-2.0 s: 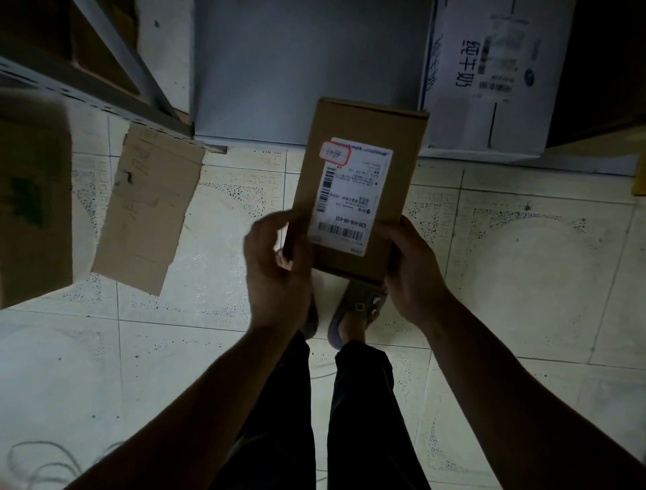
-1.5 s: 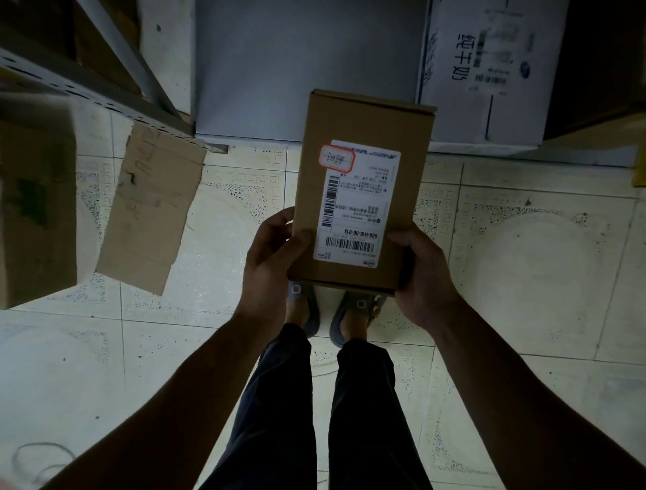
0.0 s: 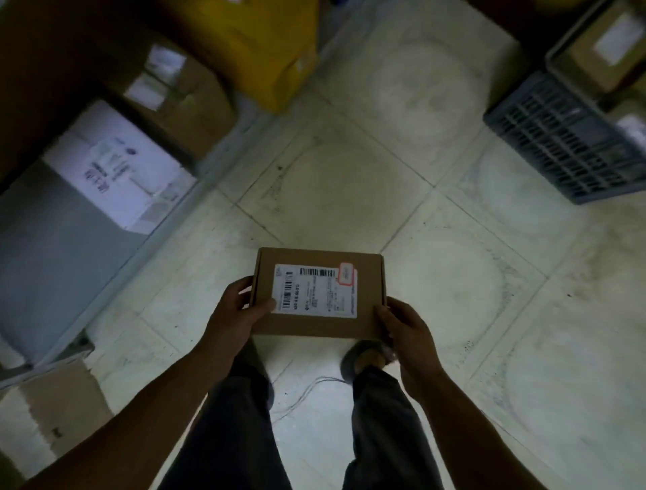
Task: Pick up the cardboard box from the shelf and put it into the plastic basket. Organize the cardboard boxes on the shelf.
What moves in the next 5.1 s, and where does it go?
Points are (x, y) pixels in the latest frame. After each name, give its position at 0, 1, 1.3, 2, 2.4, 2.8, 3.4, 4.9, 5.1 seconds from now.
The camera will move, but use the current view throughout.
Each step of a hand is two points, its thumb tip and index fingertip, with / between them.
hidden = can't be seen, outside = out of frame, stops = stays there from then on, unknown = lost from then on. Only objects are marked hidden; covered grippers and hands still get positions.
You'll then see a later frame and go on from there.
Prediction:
flat brown box with red sticker: (319, 294) (611, 165) outside outside outside outside outside hidden hidden
left hand: (276, 301)/(262, 276) (605, 121)/(587, 113) outside/(642, 74) outside outside outside outside/(643, 62) (285, 206)/(285, 203) (244, 252)/(251, 250)
right hand: (379, 309)/(374, 301) outside outside outside outside outside outside (302, 179)/(298, 182) (263, 195)/(261, 199)

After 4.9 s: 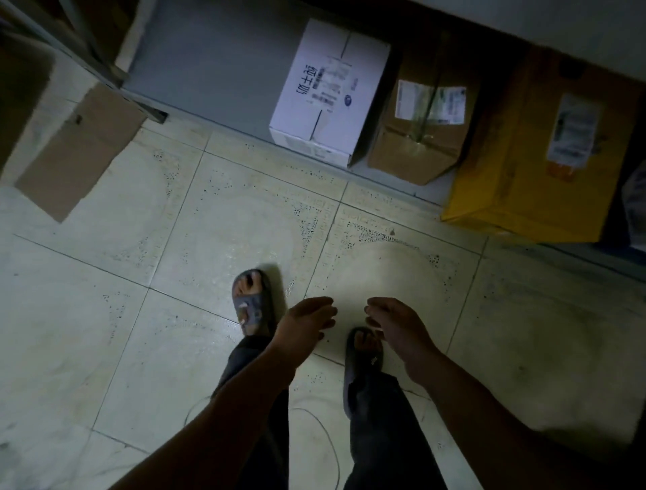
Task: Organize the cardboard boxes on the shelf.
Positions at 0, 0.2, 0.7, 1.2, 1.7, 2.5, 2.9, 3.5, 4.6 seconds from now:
white milk carton box: (329, 91) (329, 91) (329, 91) (329, 85) (301, 121) (275, 124) (281, 118) (289, 70) (297, 75)
left hand: (329, 308)/(335, 301) (270, 278)/(277, 276) (245, 169)/(247, 163) (280, 127)/(282, 121) (250, 153)/(249, 146) (207, 190)/(211, 174) (221, 173)/(225, 159) (241, 112)/(247, 101) (345, 163)/(344, 149)
right hand: (367, 308)/(364, 301) (337, 271)/(333, 266) (309, 187)/(324, 183) (327, 151)/(343, 139) (316, 169)/(327, 174) (287, 197)/(294, 183) (297, 190)/(303, 174) (303, 140)/(301, 124) (415, 188)/(430, 185)

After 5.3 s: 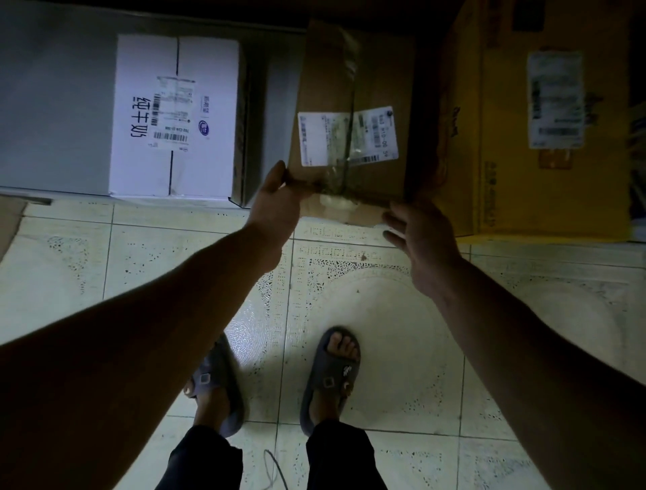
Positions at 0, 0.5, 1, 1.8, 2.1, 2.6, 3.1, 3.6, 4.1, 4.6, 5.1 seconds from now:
taped brown cardboard box: (352, 121) (330, 184) (303, 202) (308, 180) (290, 121) (285, 125) stops
large yellow drink carton: (545, 121) (545, 121) (545, 121) (545, 121) (545, 121) (545, 121) (545, 121) (545, 121) (538, 131) (532, 182) (546, 256)
left hand: (313, 188)/(311, 168) (284, 253)/(288, 219) (252, 308)/(252, 262) (256, 253)/(255, 222) (245, 192)/(246, 175) (262, 250)/(268, 239) (364, 307)/(370, 298) (481, 284)/(436, 270) (530, 204)/(469, 200) (508, 296)/(496, 270) (512, 393)/(487, 353)
right hand: (390, 204)/(389, 198) (368, 258)/(375, 240) (360, 308)/(363, 275) (348, 258)/(353, 243) (329, 202)/(330, 188) (349, 245)/(343, 237) (408, 304)/(392, 298) (574, 310)/(551, 301) (615, 208)/(591, 206) (593, 288)/(583, 273) (639, 392)/(599, 350)

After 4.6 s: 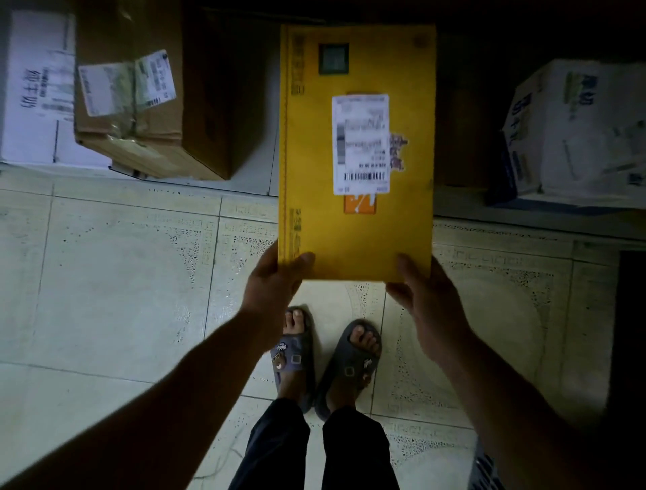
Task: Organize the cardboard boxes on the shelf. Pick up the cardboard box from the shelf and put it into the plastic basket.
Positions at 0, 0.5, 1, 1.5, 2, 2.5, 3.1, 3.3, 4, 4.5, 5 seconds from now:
large yellow drink carton: (356, 154) (351, 223) (337, 207) (298, 91) (290, 107) stops
flat brown box with red sticker: hidden hidden (458, 138) (458, 138) (458, 138) (458, 138) (461, 145) (454, 152) (443, 219) (458, 237) (499, 221)
left hand: (312, 260)/(305, 236) (291, 348)/(291, 314) (289, 319)/(283, 292) (254, 183)/(247, 172) (270, 244)/(279, 239) (405, 257)/(401, 241) (442, 189)/(441, 178) (436, 192)/(441, 186) (437, 276)/(421, 260) (485, 304)/(475, 281) (462, 293)/(443, 262)
right hand: (398, 257)/(402, 244) (389, 350)/(400, 316) (380, 322)/(386, 297) (342, 178)/(357, 163) (371, 231)/(387, 216) (467, 241)/(474, 227) (462, 215)/(467, 189) (467, 220)/(473, 190) (496, 258)/(495, 243) (483, 253)/(473, 242) (546, 263)/(509, 234)

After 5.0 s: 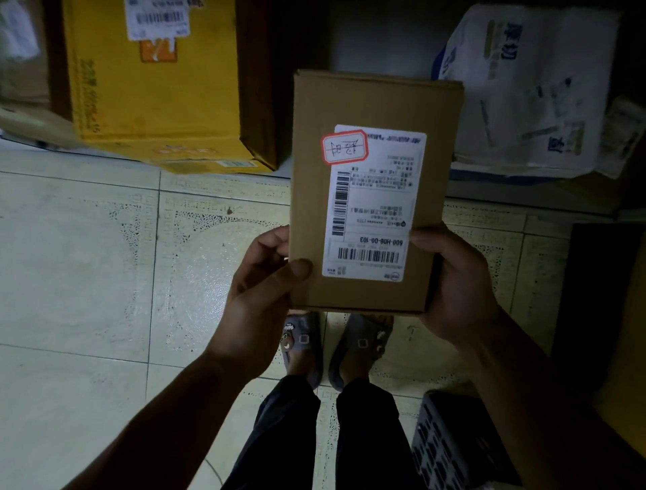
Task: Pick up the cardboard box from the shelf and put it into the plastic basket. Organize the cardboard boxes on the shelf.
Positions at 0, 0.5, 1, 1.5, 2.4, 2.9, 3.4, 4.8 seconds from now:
flat brown box with red sticker: (371, 192) (365, 197) (408, 283) (437, 487) outside outside outside hidden
left hand: (305, 271)/(307, 237) (332, 284)/(330, 252) (342, 294)/(349, 268) (406, 474)/(410, 428) outside outside outside (422, 344)/(427, 327)
right hand: (407, 238)/(381, 207) (382, 248)/(368, 216) (493, 327)/(487, 297) outside outside outside outside (483, 382)/(486, 373)

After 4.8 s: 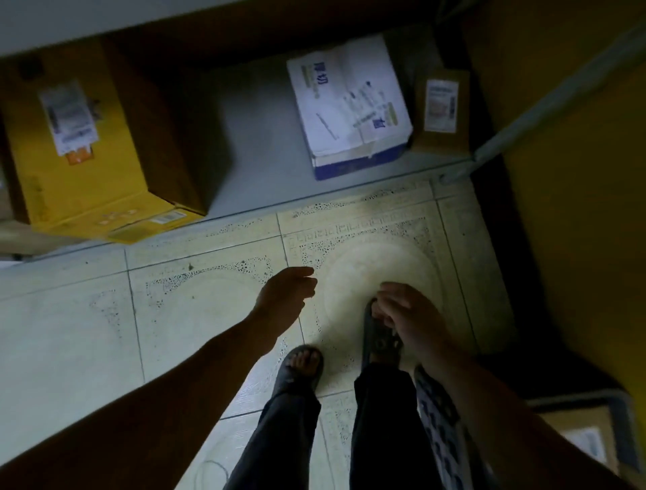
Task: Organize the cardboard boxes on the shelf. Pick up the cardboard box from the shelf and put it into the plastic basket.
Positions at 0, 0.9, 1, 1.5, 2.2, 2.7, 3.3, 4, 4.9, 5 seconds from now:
white and blue bread carton: (348, 104) (348, 109) (344, 121) (326, 169) (307, 155) (282, 116) (276, 120) stops
small brown box with red-marked label: (441, 109) (441, 109) (441, 109) (441, 109) (441, 109) (441, 109) (441, 109) (440, 109) (400, 157) (393, 158)
left hand: (314, 283)/(317, 271) (328, 161)/(322, 153) (322, 166)/(320, 158) (304, 243)/(286, 214) (284, 219)/(267, 194) (255, 167)/(251, 150) (290, 159)/(295, 143) (431, 144)/(409, 132) (388, 196)/(390, 174) (379, 206)/(378, 181)
right hand: (375, 297)/(374, 289) (390, 139)/(391, 133) (390, 147)/(388, 143) (389, 208)/(382, 182) (362, 179)/(359, 165) (333, 155)/(324, 140) (370, 171)/(373, 164) (452, 134)/(461, 131) (440, 182)/(442, 175) (437, 177)/(434, 176)

